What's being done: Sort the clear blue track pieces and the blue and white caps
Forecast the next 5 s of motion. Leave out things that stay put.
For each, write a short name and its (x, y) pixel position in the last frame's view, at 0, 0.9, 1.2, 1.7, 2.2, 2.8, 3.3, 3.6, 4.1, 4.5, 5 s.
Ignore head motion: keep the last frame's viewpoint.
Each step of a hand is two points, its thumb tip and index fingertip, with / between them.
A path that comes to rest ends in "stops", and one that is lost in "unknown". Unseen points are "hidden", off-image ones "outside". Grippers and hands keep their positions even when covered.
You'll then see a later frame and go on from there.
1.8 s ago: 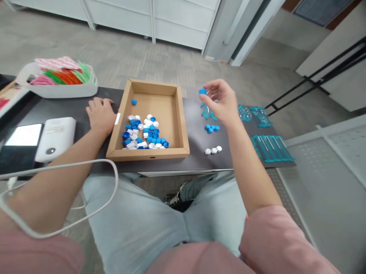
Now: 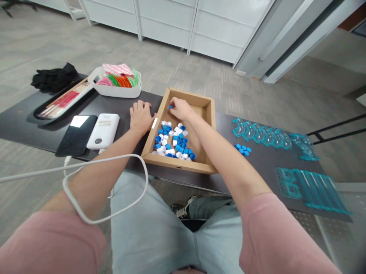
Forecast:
blue cap: (171, 107) (252, 155) (250, 154) (250, 154) (251, 153) hidden hidden hidden hidden hidden hidden
blue cap: hidden (182, 128) (182, 128) (182, 128) (182, 128) (182, 128) (182, 128) (182, 128) (182, 128) (180, 126) (230, 123)
right hand: (170, 109)/(169, 106) (245, 156)/(252, 149) (239, 151)/(243, 141) (251, 156)/(249, 152) (251, 158)/(253, 158) (229, 149)/(229, 143) (227, 146)/(228, 143) (229, 145)/(229, 142) (234, 136)/(232, 136) (180, 128)/(178, 127) (226, 127)/(230, 121)

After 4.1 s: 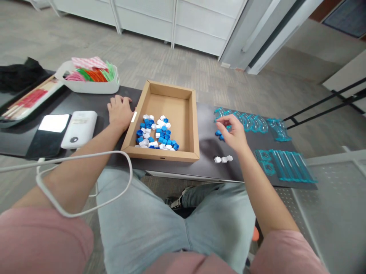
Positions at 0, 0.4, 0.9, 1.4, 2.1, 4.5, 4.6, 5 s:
blue cap: (166, 120) (164, 119) (208, 111) (237, 138) (230, 138) stops
left hand: (133, 107)/(129, 102) (138, 111)/(132, 101) (132, 106)/(130, 102) (132, 104)/(129, 102) stops
right hand: (214, 124)/(213, 124) (165, 122)/(162, 121) (205, 115)/(209, 109) (234, 140)/(235, 135) (230, 141)/(232, 135) (227, 167)/(229, 161) (227, 167)/(229, 160) (227, 160)/(227, 158)

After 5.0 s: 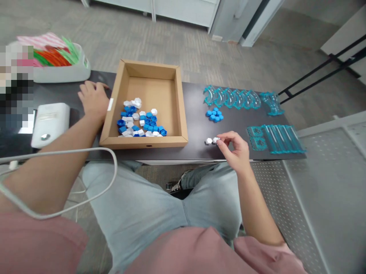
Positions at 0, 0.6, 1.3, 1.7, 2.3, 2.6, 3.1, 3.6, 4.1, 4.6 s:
white cap: (154, 112) (159, 106) (212, 150) (215, 146) hidden hidden hidden (215, 146) stops
white cap: hidden hidden hidden hidden hidden (138, 105) (140, 102) (219, 108) (228, 143) (225, 141)
left hand: (105, 90)/(106, 88) (110, 92)/(107, 88) (104, 91)/(106, 88) (102, 91)/(105, 88) (110, 93)/(108, 89) (114, 95)/(109, 89) (110, 94)/(108, 89) (106, 92)/(106, 88) stops
right hand: (217, 140)/(217, 139) (159, 109)/(153, 108) (212, 152)/(213, 154) (215, 149)/(215, 148) (152, 120)/(150, 117) (138, 109)/(133, 106) (137, 105)/(136, 101) (216, 112)/(217, 107) (226, 146)/(225, 139) (224, 148)/(226, 136)

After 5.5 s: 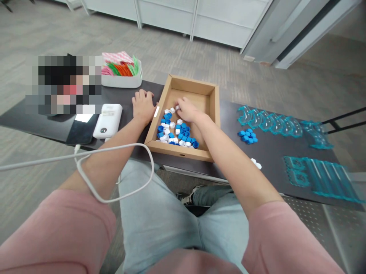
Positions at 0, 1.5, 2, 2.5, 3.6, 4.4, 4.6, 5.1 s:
white cap: (177, 107) (260, 166) hidden hidden (262, 167) stops
white cap: (172, 110) (172, 110) (172, 110) (170, 110) (281, 170) (259, 171) stops
left hand: (156, 104)/(152, 97) (152, 97)/(153, 91) (153, 100)/(150, 97) (155, 103)/(152, 97) (148, 100)/(149, 97) (149, 100)/(149, 98) (150, 99)/(149, 97) (152, 102)/(151, 97)
right hand: (177, 111)/(173, 109) (257, 170)/(257, 162) (251, 155)/(249, 149) (173, 113)/(168, 112) (274, 168)/(277, 166) (267, 175)/(274, 169) (255, 161)/(255, 157) (165, 113)/(165, 111)

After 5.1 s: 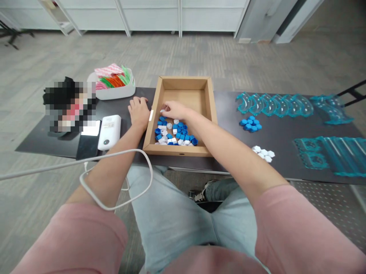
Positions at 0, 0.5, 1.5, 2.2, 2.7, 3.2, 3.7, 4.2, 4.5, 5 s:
white cap: (163, 112) (166, 117) (288, 161) hidden hidden hidden hidden hidden hidden hidden
blue cap: hidden hidden hidden hidden hidden hidden hidden hidden (173, 121) (203, 118)
right hand: (163, 114)/(162, 112) (169, 122)/(163, 121) (286, 160)/(292, 162) (238, 156)/(245, 142) (255, 151)/(254, 146) (260, 151)/(263, 143) (237, 198)/(233, 202) (239, 203)/(235, 202) (240, 200)/(235, 199) (236, 199)/(231, 198)

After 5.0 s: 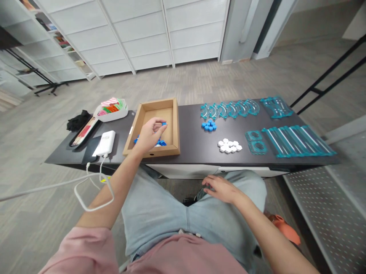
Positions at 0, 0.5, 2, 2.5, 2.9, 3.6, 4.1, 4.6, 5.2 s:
blue cap: (164, 124) (208, 135) (212, 129) (210, 129) hidden hidden hidden hidden hidden
blue cap: hidden hidden hidden hidden hidden hidden (160, 132) (223, 115) (223, 126)
left hand: (166, 127)/(166, 123) (209, 137)/(208, 135) (215, 130)/(212, 120) (214, 129)/(216, 123) (144, 139)/(143, 128) (135, 127)/(137, 123) (135, 127)/(135, 123) (136, 121)/(136, 121) (133, 126)/(133, 123)
right hand: (205, 190)/(202, 189) (204, 191)/(199, 190) (203, 193)/(198, 189) (205, 192)/(201, 187) (206, 191)/(202, 189) (161, 135)/(156, 136) (161, 135)/(156, 134) (222, 116)/(227, 115) (220, 133)/(219, 120)

